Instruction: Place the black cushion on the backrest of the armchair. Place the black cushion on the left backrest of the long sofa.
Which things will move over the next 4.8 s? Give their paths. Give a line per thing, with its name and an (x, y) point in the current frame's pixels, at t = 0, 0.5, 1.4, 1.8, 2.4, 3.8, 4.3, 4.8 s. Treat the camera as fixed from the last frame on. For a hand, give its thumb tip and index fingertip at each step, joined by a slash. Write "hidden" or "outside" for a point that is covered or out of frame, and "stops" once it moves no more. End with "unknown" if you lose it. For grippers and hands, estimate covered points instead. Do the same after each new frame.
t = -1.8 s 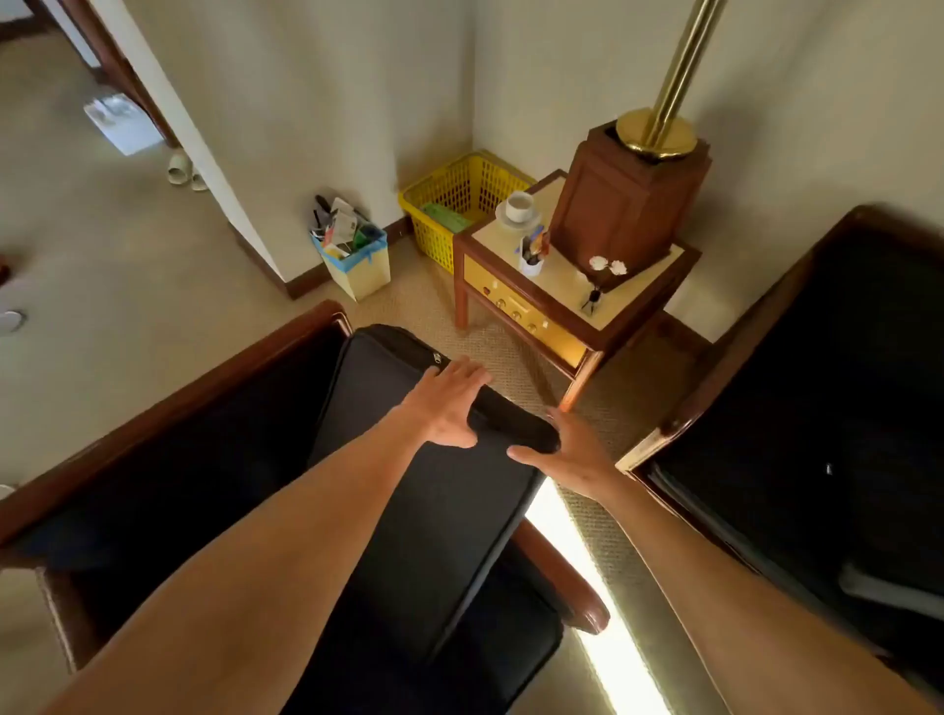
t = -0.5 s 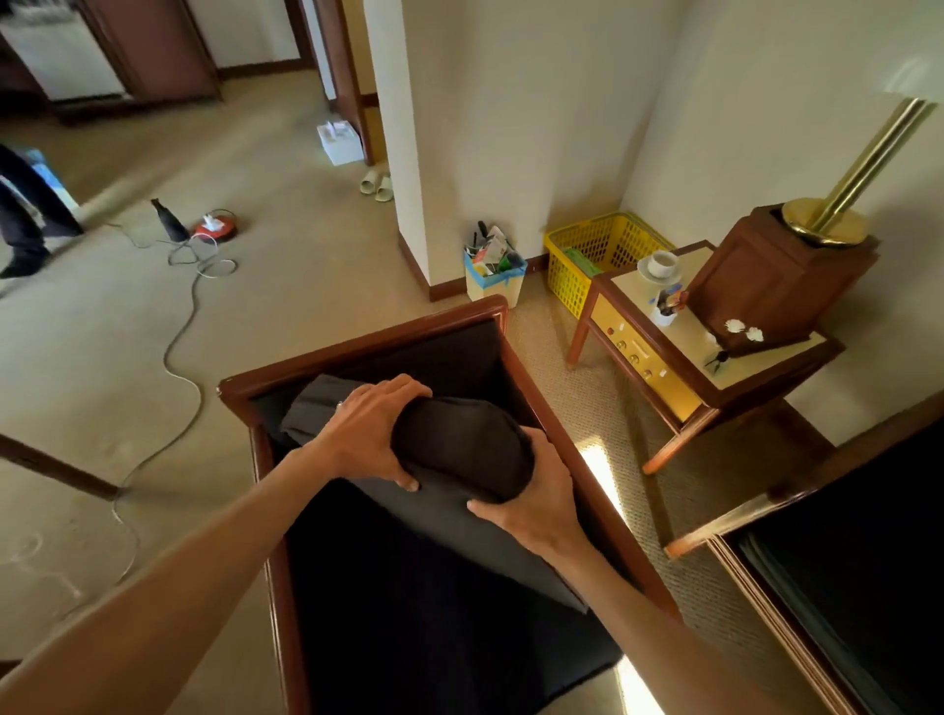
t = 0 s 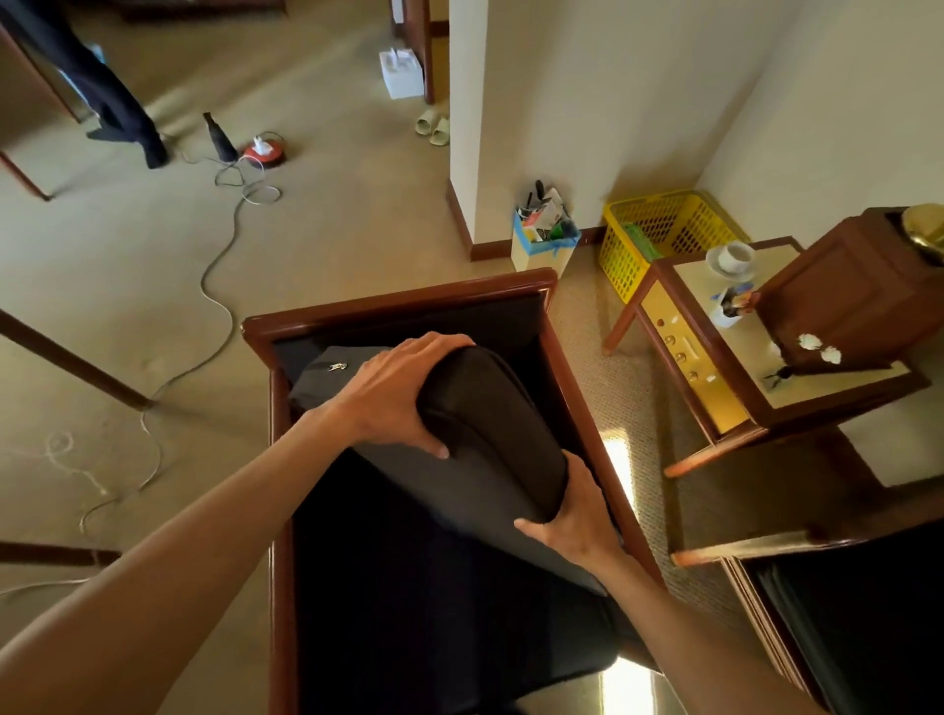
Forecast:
black cushion: (460, 464) (457, 445) (435, 429) (431, 442) (433, 428) (419, 367) (414, 376) (414, 376)
left hand: (457, 454)/(473, 339) (335, 468)/(313, 380) (367, 453)/(368, 389) (362, 490)/(359, 423) (367, 474)/(364, 414) (363, 379)/(360, 328) (365, 250)/(352, 255) unknown
right hand: (507, 523)/(550, 448) (474, 460)/(475, 405) (500, 440)/(477, 376) (504, 469)/(474, 406) (505, 444)/(476, 387) (490, 360)/(471, 310) (495, 244)/(484, 231) unknown

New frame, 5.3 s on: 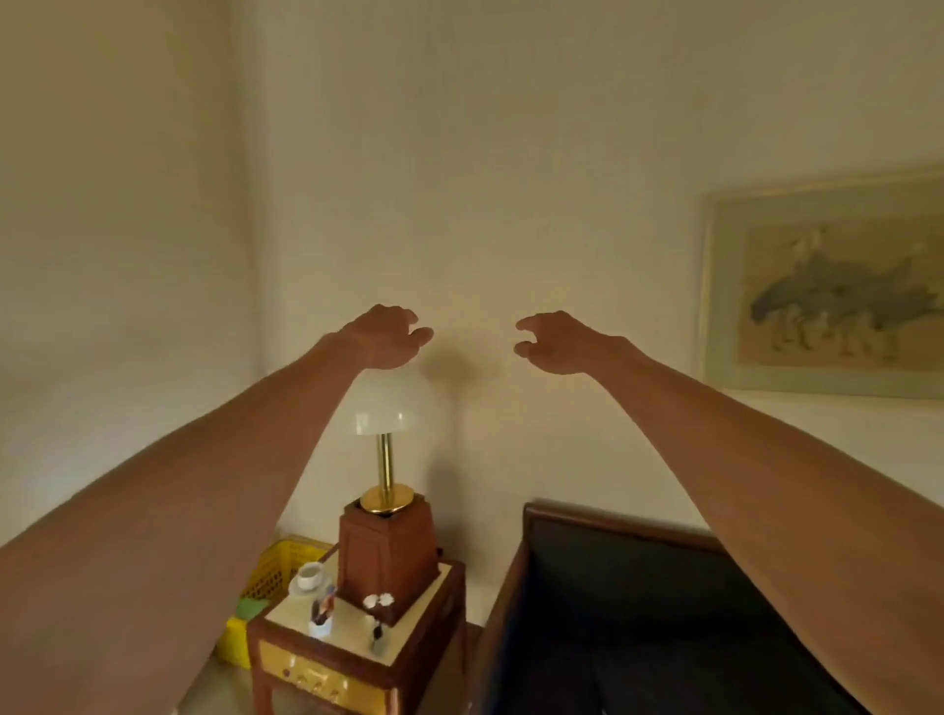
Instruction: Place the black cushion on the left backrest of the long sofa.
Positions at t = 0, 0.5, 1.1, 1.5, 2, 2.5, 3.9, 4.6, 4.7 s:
black cushion: hidden (751, 687) (751, 687) (751, 687) (749, 688) (744, 676) (640, 565) (620, 589) (617, 593)
left hand: (430, 329)/(413, 318) (756, 353)/(731, 344) (775, 438)/(762, 431) (804, 579)/(794, 575) outside/(819, 708) outside/(800, 696) (632, 579)/(621, 538) (634, 596)/(642, 564) (636, 600)/(642, 566)
right hand: (516, 344)/(521, 323) (863, 378)/(868, 357) (845, 462)/(851, 454) (866, 596)/(877, 596) outside (855, 689)/outside (675, 554)/(675, 519) (723, 620)/(715, 576) (729, 632)/(722, 587)

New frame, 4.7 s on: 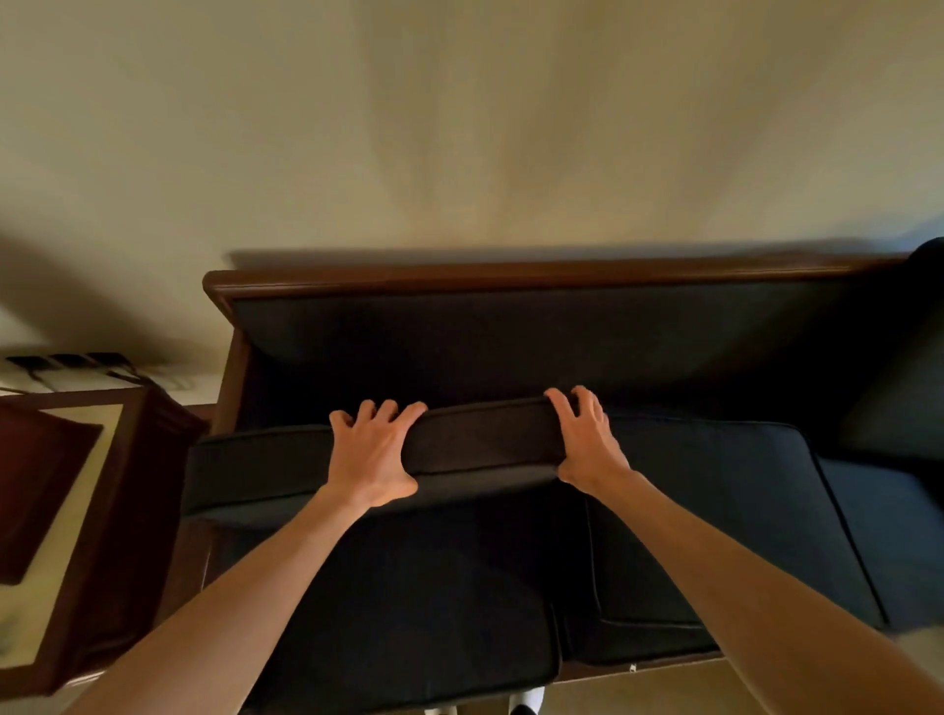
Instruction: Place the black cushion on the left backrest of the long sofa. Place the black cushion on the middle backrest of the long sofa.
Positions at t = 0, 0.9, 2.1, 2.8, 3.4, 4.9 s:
black cushion: (381, 464) (379, 412) (387, 358) (381, 363) (384, 357) (469, 372)
left hand: (414, 483)/(421, 404) (318, 461)/(331, 377) (307, 368)/(319, 279) (299, 377)/(306, 308) (337, 365)/(328, 285) (790, 594)/(770, 549)
right hand: (559, 471)/(551, 393) (449, 438)/(438, 362) (449, 359)/(452, 295) (442, 389)/(452, 309) (454, 370)/(446, 296) (827, 615)/(832, 632)

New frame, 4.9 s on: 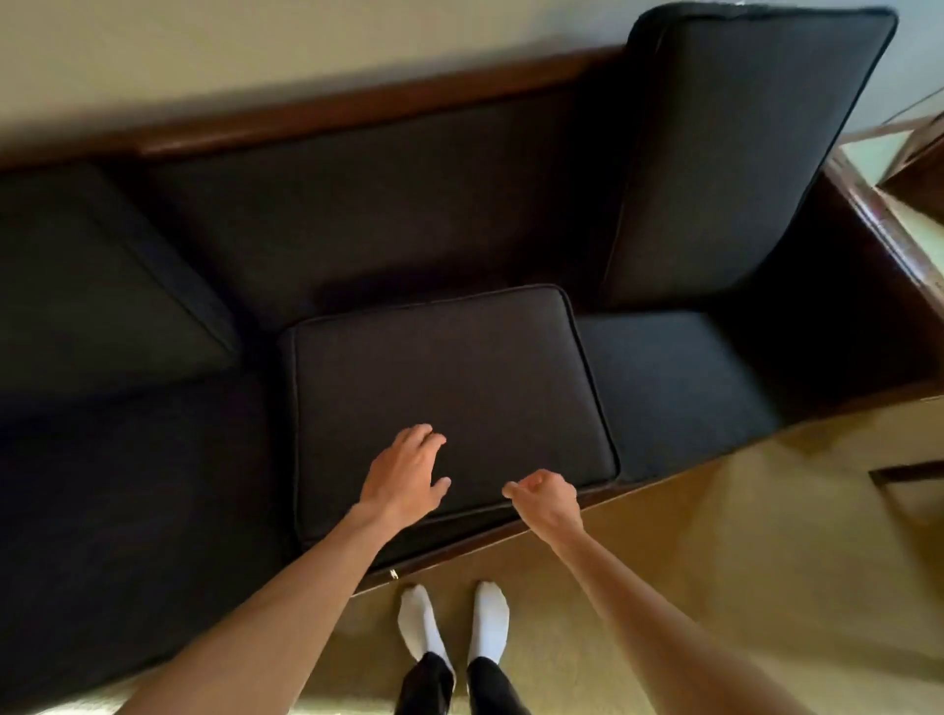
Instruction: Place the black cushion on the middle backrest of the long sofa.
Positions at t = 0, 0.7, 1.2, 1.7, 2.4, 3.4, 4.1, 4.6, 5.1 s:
black cushion: (443, 405) (447, 412) (440, 373) (438, 284) (400, 266) (360, 243) (354, 234) (355, 234) (349, 240)
left hand: (452, 474)/(445, 428) (451, 533)/(445, 449) (416, 439)/(423, 340) (412, 300)/(420, 212) (339, 271)/(337, 187) (284, 236)/(275, 139) (272, 212)/(259, 124) (281, 201)/(276, 116) (273, 205)/(267, 131)
right hand: (504, 485)/(510, 501) (496, 464)/(500, 483) (494, 354)/(507, 396) (513, 320)/(494, 212) (471, 257)/(452, 183) (422, 208)/(396, 112) (434, 194)/(408, 123) (428, 179)/(413, 113) (438, 175)/(413, 109)

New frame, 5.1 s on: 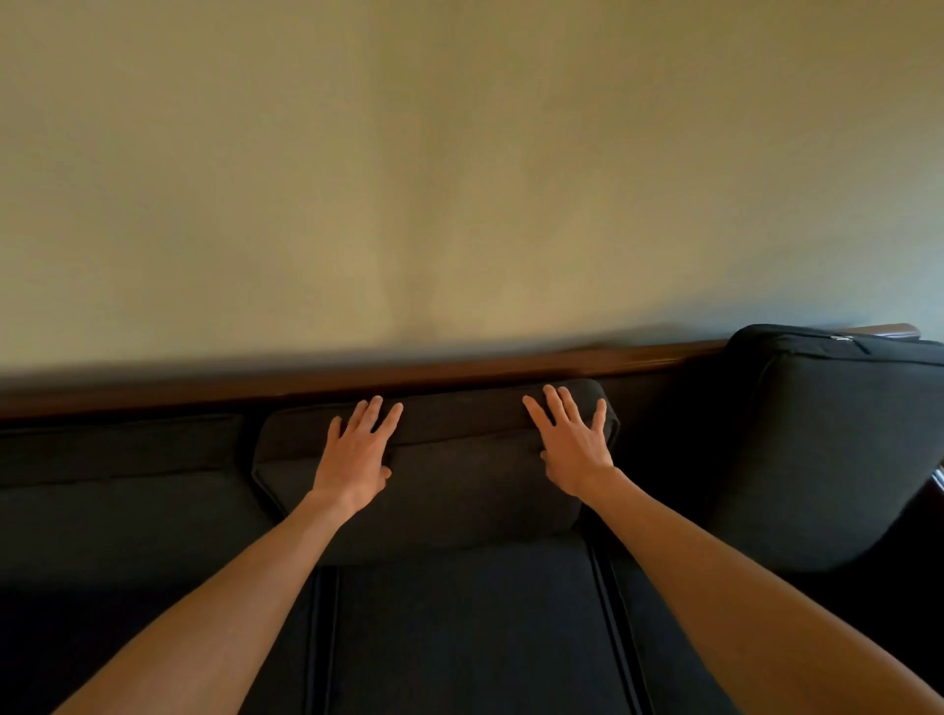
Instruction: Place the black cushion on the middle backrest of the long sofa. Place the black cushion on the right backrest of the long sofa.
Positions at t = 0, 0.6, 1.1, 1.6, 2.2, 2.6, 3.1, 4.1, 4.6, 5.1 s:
black cushion: (826, 450) (826, 450) (812, 456) (823, 459) (852, 494) (835, 506) (853, 520) (815, 562) (811, 469) (809, 433)
left hand: (387, 467)/(397, 400) (677, 355)/(658, 349) (919, 378)/(898, 339) (940, 438)/(917, 353) outside outside/(926, 443) outside/(931, 448) (801, 606)/(777, 506) (786, 499)/(767, 423) (755, 430)/(745, 377)
right hand: (546, 457)/(532, 393) (739, 378)/(714, 358) outside outside outside outside outside outside/(884, 500) (898, 490)/(852, 419) (867, 417)/(849, 377)

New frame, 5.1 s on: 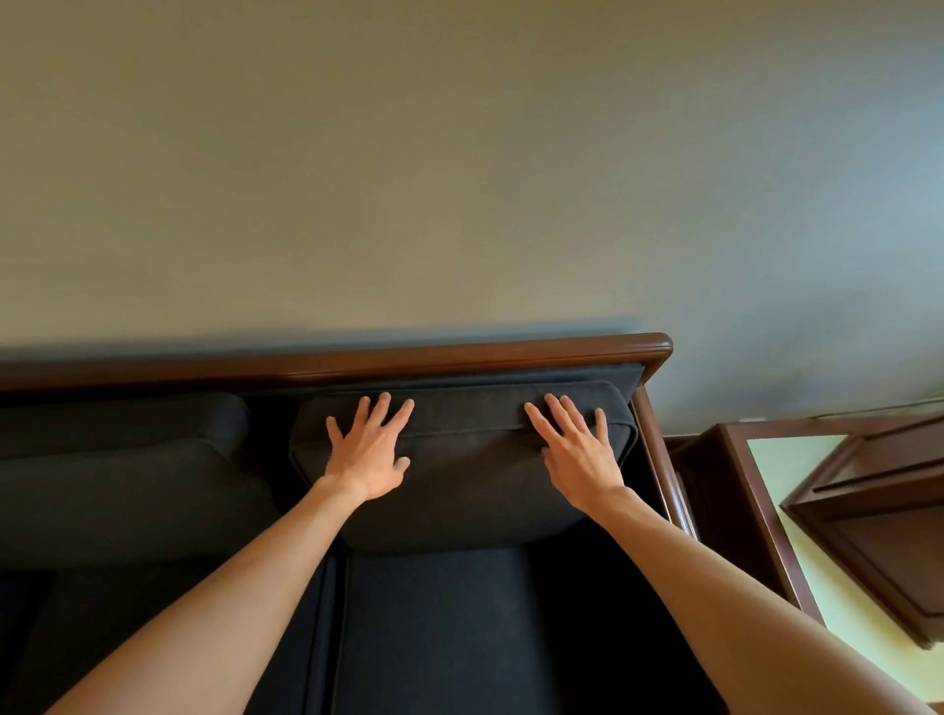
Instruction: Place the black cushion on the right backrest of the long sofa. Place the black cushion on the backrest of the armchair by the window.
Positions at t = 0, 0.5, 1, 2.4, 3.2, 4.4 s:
black cushion: (465, 464) (467, 481) (468, 658) hidden hidden hidden
left hand: (404, 458)/(409, 396) (421, 469)/(426, 412) (706, 94)/(648, 30) unknown
right hand: (547, 447)/(533, 400) (568, 454)/(531, 399) outside unknown

